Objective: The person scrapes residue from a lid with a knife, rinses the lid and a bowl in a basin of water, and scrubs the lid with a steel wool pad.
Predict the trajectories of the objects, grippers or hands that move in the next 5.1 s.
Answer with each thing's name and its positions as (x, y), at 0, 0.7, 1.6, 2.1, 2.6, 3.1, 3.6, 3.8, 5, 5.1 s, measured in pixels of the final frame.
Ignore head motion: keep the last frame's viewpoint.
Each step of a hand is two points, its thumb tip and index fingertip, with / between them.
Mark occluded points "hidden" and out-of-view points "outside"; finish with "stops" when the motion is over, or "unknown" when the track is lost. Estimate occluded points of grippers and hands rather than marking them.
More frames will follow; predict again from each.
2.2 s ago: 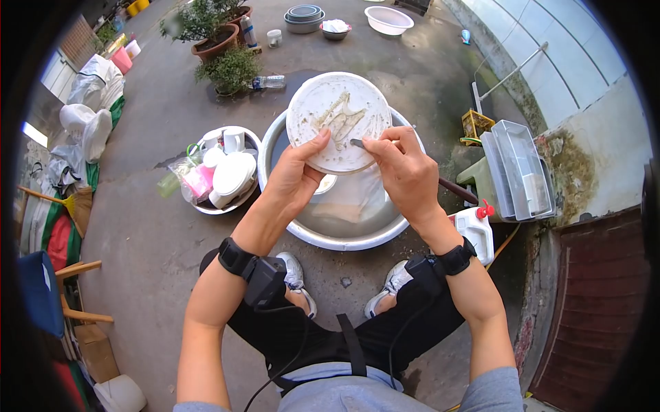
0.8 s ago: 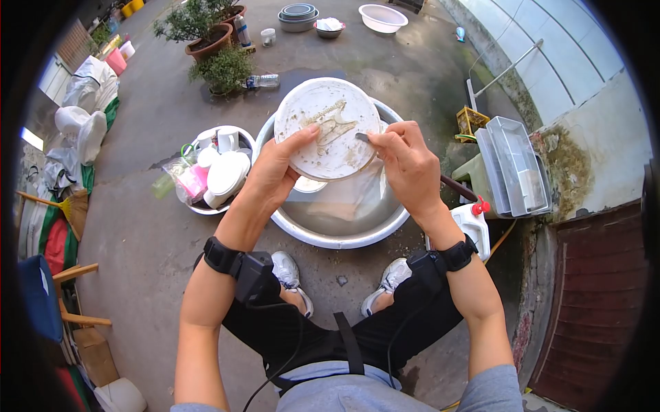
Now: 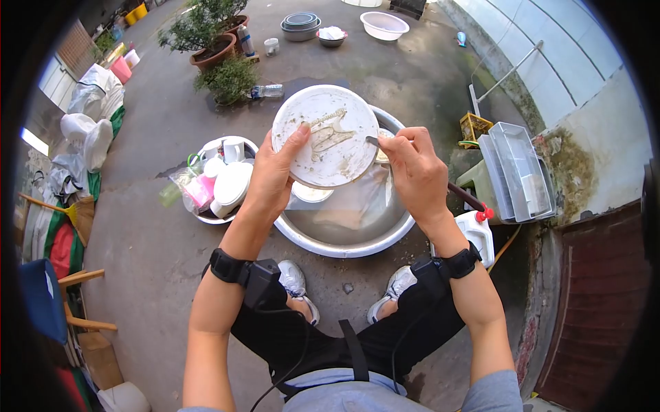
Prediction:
round white plastic lid with glue mark: (325, 135) (323, 138) (318, 128) (320, 129) (325, 129) (324, 127) (324, 128) (329, 132) (347, 174) (349, 175)
knife with dark brown handle: (423, 173) (426, 176) (414, 184) (413, 184) (410, 180) (420, 175) (407, 184) (417, 175) (395, 186) (395, 185)
left hand: (304, 127)/(303, 120) (302, 125)/(301, 119) (294, 121)/(291, 113) (296, 123)/(295, 116) (301, 124)/(299, 118) (298, 123)/(297, 116) (298, 123)/(299, 118) (304, 126)/(304, 119) (348, 156)/(341, 149) (350, 155)/(342, 149)
right hand: (383, 152)/(382, 144) (390, 157)/(387, 150) (373, 168)/(369, 164) (374, 164)/(372, 157) (371, 163)/(367, 155) (385, 153)/(383, 145) (365, 167)/(362, 160) (380, 152)/(380, 146) (364, 165)/(366, 158) (367, 165)/(370, 156)

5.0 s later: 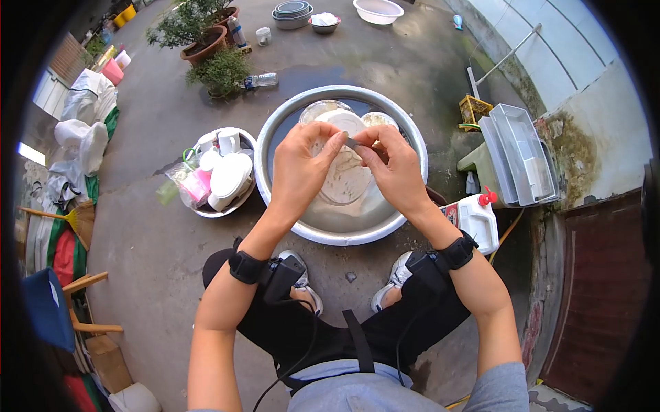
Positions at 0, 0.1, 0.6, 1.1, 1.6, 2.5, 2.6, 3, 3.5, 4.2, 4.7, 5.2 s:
round white plastic lid with glue mark: (342, 160) (345, 161) (342, 171) (352, 195) (354, 198) (354, 183) (354, 181) (353, 140) (346, 123) (341, 128) (344, 132) (336, 123)
knife with dark brown handle: (394, 170) (394, 169) (395, 188) (376, 218) (373, 217) (395, 201) (400, 189) (415, 162) (428, 158) (429, 159) (426, 166) (425, 169)
left hand: (343, 140)/(336, 133) (345, 139)/(336, 133) (342, 153)/(337, 165) (342, 197)/(333, 185) (349, 203)/(347, 206) (351, 186)/(343, 179) (347, 172)/(338, 169) (335, 129)/(336, 130) (330, 118)/(327, 112) (323, 115)/(321, 111) (327, 120)/(325, 113) (316, 113)/(312, 107)
right hand: (360, 150)/(361, 141) (364, 149)/(366, 140) (384, 159)/(381, 159) (374, 197)/(374, 198) (361, 200)/(365, 205) (379, 183)/(378, 183) (378, 171)/(380, 176) (395, 146)/(399, 146) (404, 135)/(409, 140) (389, 141)/(404, 146) (386, 152)/(400, 154) (387, 151)/(401, 155)

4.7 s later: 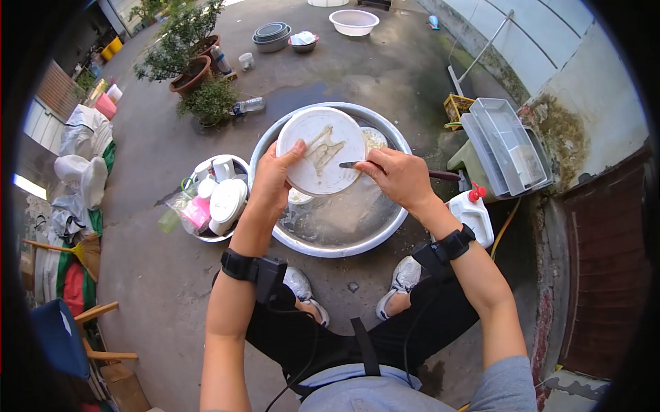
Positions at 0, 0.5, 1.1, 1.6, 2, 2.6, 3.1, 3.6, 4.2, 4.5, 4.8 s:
round white plastic lid with glue mark: (321, 150) (313, 143) (310, 140) (305, 135) (305, 137) (311, 142) (320, 147) (320, 143) (317, 146) (317, 143) (313, 139)
knife with dark brown handle: (401, 171) (401, 174) (398, 175) (399, 172) (401, 171) (395, 174) (404, 168) (399, 165) (392, 178) (384, 175) (377, 178)
left hand: (303, 141)/(302, 135) (292, 136)/(290, 131) (290, 137)/(286, 131) (284, 136)/(281, 130) (284, 137)/(280, 132) (289, 138)/(286, 135) (299, 142)/(297, 138) (299, 140)/(298, 136) (301, 144)/(295, 136) stops
right hand: (360, 164)/(376, 163) (361, 163)/(376, 164) (359, 158)/(377, 164) (361, 155)/(375, 157) (362, 156)/(377, 157) (354, 162)/(370, 163) (365, 149)/(382, 157) (361, 146)/(374, 143) (356, 158)/(364, 155) (358, 154)/(363, 158) (349, 158)/(354, 163)

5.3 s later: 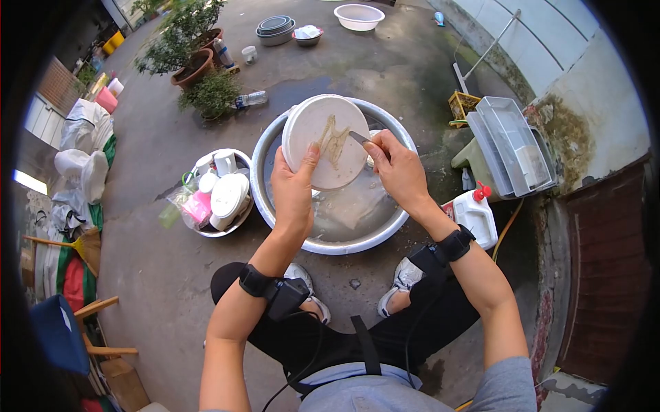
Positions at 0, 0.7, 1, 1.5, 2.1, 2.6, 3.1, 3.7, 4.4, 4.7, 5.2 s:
round white plastic lid with glue mark: (326, 142) (320, 142) (320, 140) (323, 141) (324, 142) (308, 133) (312, 132) (304, 133) (307, 141) stops
knife with dark brown handle: (395, 169) (387, 178) (387, 179) (399, 178) (399, 170) (397, 173) (389, 181) (392, 177) (408, 164) (402, 167) (401, 172)
left hand: (313, 145)/(305, 137) (306, 143)/(300, 136) (306, 143)/(299, 135) (307, 143)/(299, 134) (307, 141)/(302, 134) (287, 133)/(284, 127) (288, 134)/(287, 127) (281, 133)/(282, 126) (278, 137)/(285, 135) stops
right hand: (368, 146)/(374, 149) (358, 159)/(365, 160) (358, 160)/(364, 161) (361, 158)/(367, 159) (359, 162)/(368, 159) (360, 164)/(367, 161) (347, 169)/(359, 166) (353, 163)/(364, 161) (370, 163)/(376, 155) (361, 168)/(370, 163) (360, 171)/(367, 166)

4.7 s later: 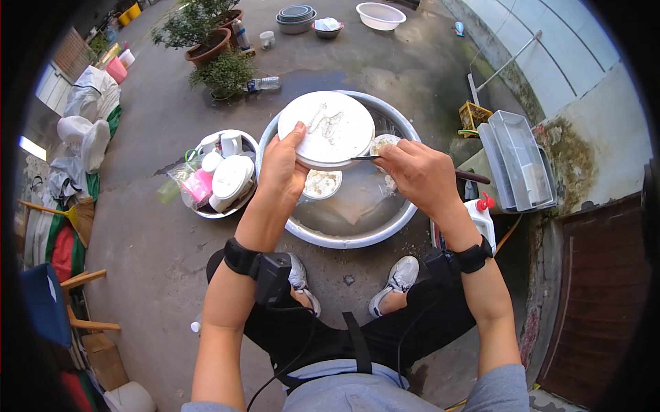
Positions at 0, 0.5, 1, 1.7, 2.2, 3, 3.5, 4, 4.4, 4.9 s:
round white plastic lid with glue mark: (326, 129) (324, 129) (340, 134) (332, 117) (333, 120) (325, 119) (329, 123) (330, 122) (330, 123) (324, 119)
knife with dark brown handle: (421, 167) (419, 171) (422, 166) (424, 154) (434, 159) (433, 166) (427, 167) (422, 169) (418, 173) (428, 167)
left hand: (301, 122)/(306, 122) (302, 124)/(305, 121) (310, 125)/(314, 124) (329, 122)/(329, 119) (328, 120)/(327, 117) (320, 124)/(316, 119) (325, 126)/(324, 123) (319, 123)/(323, 124) (321, 126)/(321, 123) (321, 122)/(321, 118)
right hand: (380, 162)/(390, 159) (378, 165)/(386, 161) (393, 139)/(395, 150) (398, 125)/(399, 130) (389, 152)/(395, 148) (383, 145)/(395, 146) (373, 157)/(386, 154) (371, 149)/(384, 148) (371, 150)/(382, 150) (377, 147)/(389, 147)

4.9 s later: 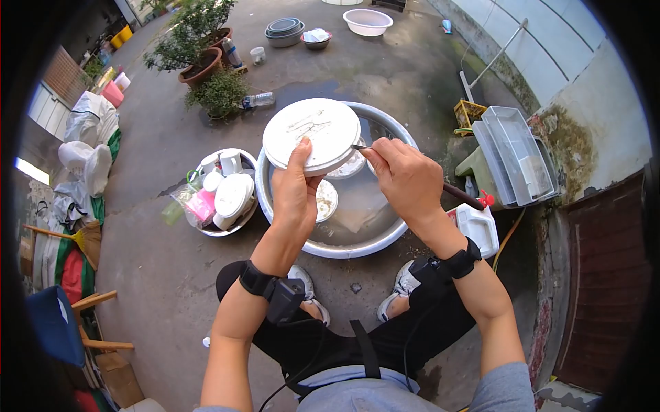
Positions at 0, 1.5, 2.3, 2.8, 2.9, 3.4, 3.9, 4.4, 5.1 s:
round white plastic lid with glue mark: (311, 136) (327, 155) (360, 203) (360, 209) (357, 210) (355, 217) (344, 207) (350, 185) (339, 192)
knife with dark brown handle: (417, 174) (397, 200) (374, 230) (370, 240) (366, 240) (364, 241) (377, 233) (395, 192) (399, 183)
left hand: (308, 140)/(309, 135) (317, 152)/(321, 154) (359, 213)/(358, 215) (345, 208)/(351, 216) (352, 215)/(351, 216) (333, 217)/(339, 225) (339, 205)/(335, 204) (352, 175)/(350, 176) (350, 175)/(348, 178)
right hand: (364, 159)/(376, 158) (394, 133)/(378, 160) (374, 205)/(373, 210) (371, 211)/(369, 218) (366, 213)/(366, 219) (362, 218)/(365, 221) (376, 198)/(375, 208) (369, 185)/(374, 176) (366, 185)/(366, 174)

